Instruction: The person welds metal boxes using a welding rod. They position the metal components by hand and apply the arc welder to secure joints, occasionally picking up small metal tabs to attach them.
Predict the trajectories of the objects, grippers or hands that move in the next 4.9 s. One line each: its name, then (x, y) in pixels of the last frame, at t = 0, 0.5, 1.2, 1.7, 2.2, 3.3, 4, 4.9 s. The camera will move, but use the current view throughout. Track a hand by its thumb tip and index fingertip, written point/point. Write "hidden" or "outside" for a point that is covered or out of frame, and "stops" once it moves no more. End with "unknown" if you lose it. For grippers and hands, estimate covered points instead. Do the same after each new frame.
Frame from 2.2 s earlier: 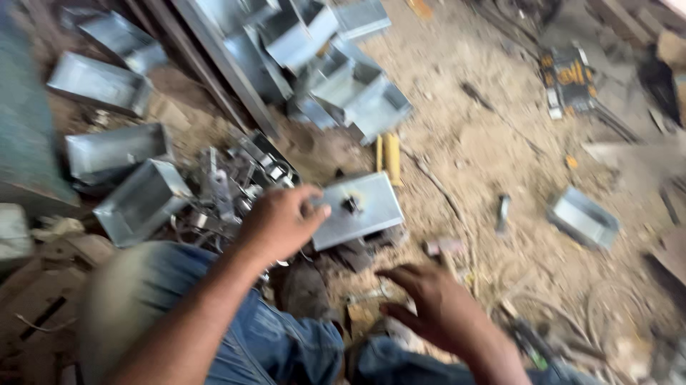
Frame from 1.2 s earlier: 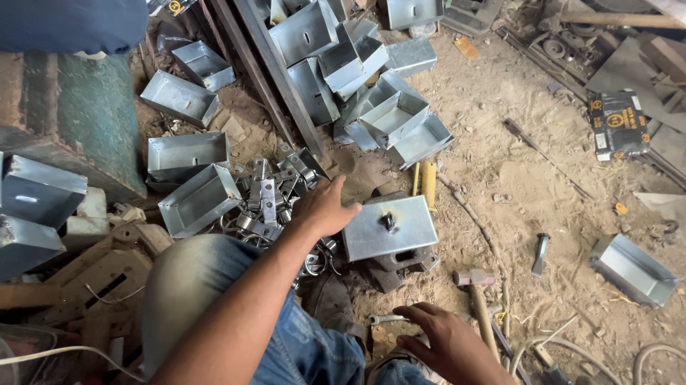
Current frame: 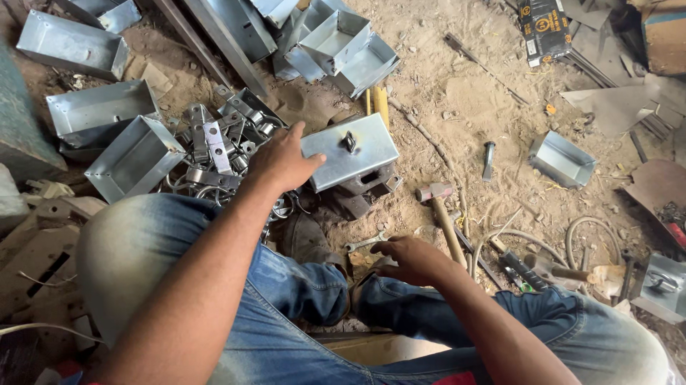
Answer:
galvanized metal box with welded loop: (349, 151) (349, 151) (349, 151) (349, 151) (350, 148) (347, 149) (346, 147) (335, 149)
left hand: (323, 160)/(297, 123) (326, 159)/(301, 118) (313, 136)/(276, 123) (311, 141)/(284, 138) (300, 138)/(306, 150) (302, 139)/(312, 151) (312, 134)/(311, 154) (310, 132)/(315, 151)
right hand: (377, 271)/(375, 250) (377, 271)/(375, 252) (368, 254)/(366, 233) (371, 260)/(369, 238) (366, 259)/(364, 236) (364, 260)/(362, 240) (371, 263)/(371, 246) (390, 261)/(391, 247)

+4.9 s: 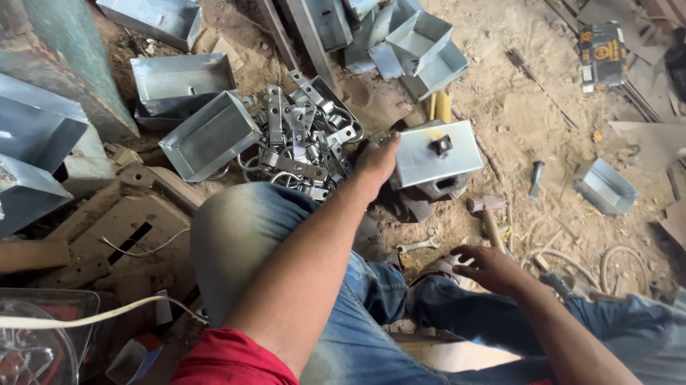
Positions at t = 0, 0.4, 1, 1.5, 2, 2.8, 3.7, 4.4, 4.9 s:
galvanized metal box with welded loop: (436, 153) (437, 154) (436, 155) (434, 155) (434, 156) (428, 158) (421, 159) stops
left hand: (396, 133)/(389, 151) (395, 134)/(386, 150) (393, 136)/(381, 150) (391, 139)/(379, 148) (392, 141)/(380, 152) (392, 149)/(380, 159) (389, 153)/(384, 164) (384, 149)/(372, 157) (386, 148)/(371, 154)
right hand: (455, 268)/(453, 253) (446, 272)/(444, 257) (447, 273)/(445, 257) (446, 273)/(444, 258) (444, 274)/(441, 258) (430, 261)/(423, 240) (433, 259)/(427, 238) (432, 261)/(426, 242) (467, 179)/(483, 162)

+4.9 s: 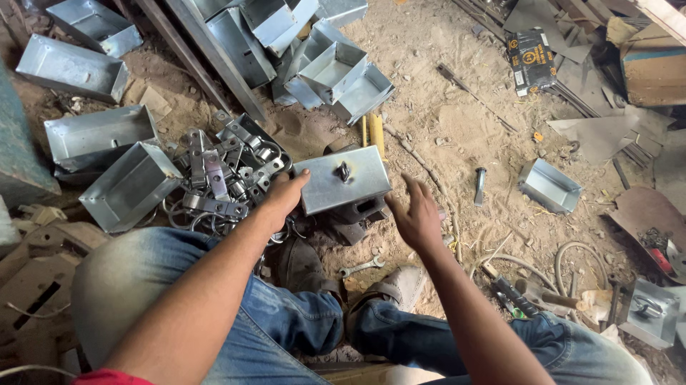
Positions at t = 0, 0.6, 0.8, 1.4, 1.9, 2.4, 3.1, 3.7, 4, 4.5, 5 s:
galvanized metal box with welded loop: (342, 180) (341, 183) (340, 182) (341, 178) (341, 178) (337, 179) (341, 182) (353, 181) (356, 183) (366, 190) (366, 190)
small metal tab with hole: hidden hidden hidden hidden hidden hidden (418, 190) (404, 215) (385, 215) (386, 210) (372, 205)
left hand: (307, 173)/(300, 178) (306, 176)/(302, 176) (305, 176)/(306, 181) (318, 159)/(287, 125) (324, 187)/(305, 140) (305, 177)/(283, 140) (308, 228)/(297, 156) (338, 231)/(306, 163) (346, 235)/(310, 170) (376, 224)/(355, 205) (368, 213)/(366, 214)
right hand: (387, 196)/(404, 177) (378, 192)/(388, 176) (381, 196)/(388, 181) (378, 190)/(395, 158) (402, 196)/(419, 163) (385, 221)/(395, 201) (416, 193)/(422, 192) (408, 215)/(410, 209) (389, 225)/(389, 220) (388, 224)/(390, 215) (369, 237)/(373, 214)

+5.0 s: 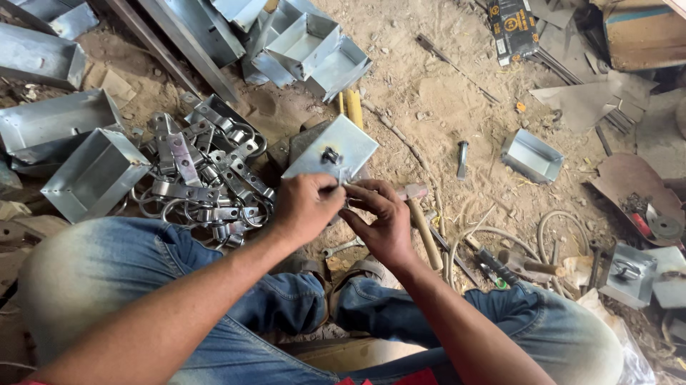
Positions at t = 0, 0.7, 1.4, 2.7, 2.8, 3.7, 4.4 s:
small metal tab with hole: (344, 180) (303, 164) (291, 177) (303, 165) stops
welding electrode holder with rod: (489, 260) (489, 260) (493, 269) (457, 228) (425, 242) (370, 246) (367, 243)
left hand: (340, 188)/(340, 189) (298, 162)/(297, 158) (285, 173)/(282, 163) (292, 161)/(287, 153) stops
right hand: (343, 213)/(345, 189) (543, 221)/(542, 210) (485, 277)/(494, 268) (450, 251)/(463, 226) (412, 266)/(426, 246) (352, 263)/(370, 253) (348, 264)/(372, 250)

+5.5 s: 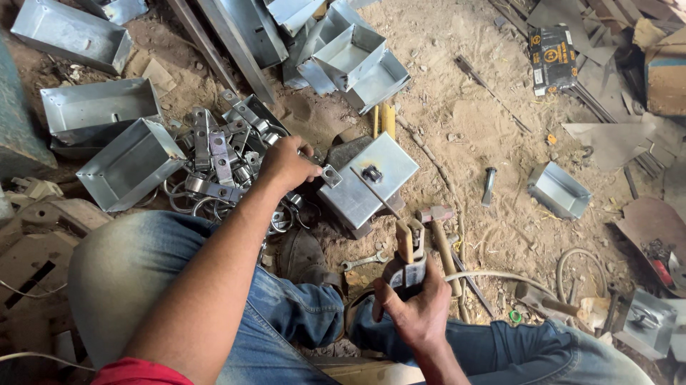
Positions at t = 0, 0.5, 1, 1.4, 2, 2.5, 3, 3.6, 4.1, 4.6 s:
left hand: (318, 171)/(311, 158) (318, 170)/(309, 157) (318, 170)/(310, 157) (318, 168)/(307, 157) (318, 170)/(306, 158) (317, 171)/(303, 156) (316, 161)/(299, 145) (317, 170)/(303, 155) stops

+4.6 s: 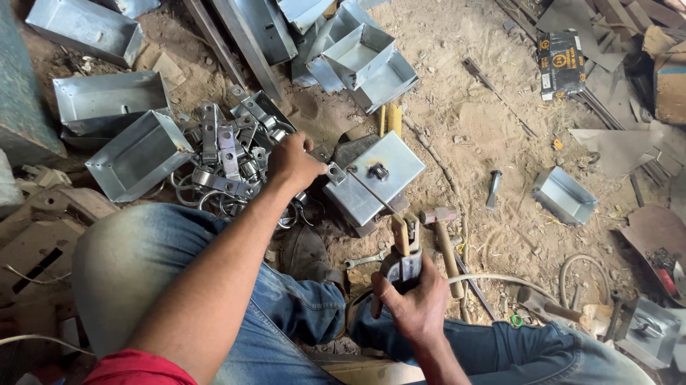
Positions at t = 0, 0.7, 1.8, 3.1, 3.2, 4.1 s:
welding electrode holder with rod: (403, 264) (401, 264) (398, 273) (405, 271) (404, 269) (385, 289)
left hand: (322, 168)/(311, 153) (327, 166)/(310, 148) (324, 162)/(309, 150) (326, 170)/(326, 164) (327, 169)/(326, 163) (307, 110)/(308, 94)
right hand: (373, 276)/(395, 266) (371, 274)/(390, 262) (374, 274)/(389, 257) (373, 280)/(394, 270) (374, 279)/(394, 270) (356, 296)/(381, 278)

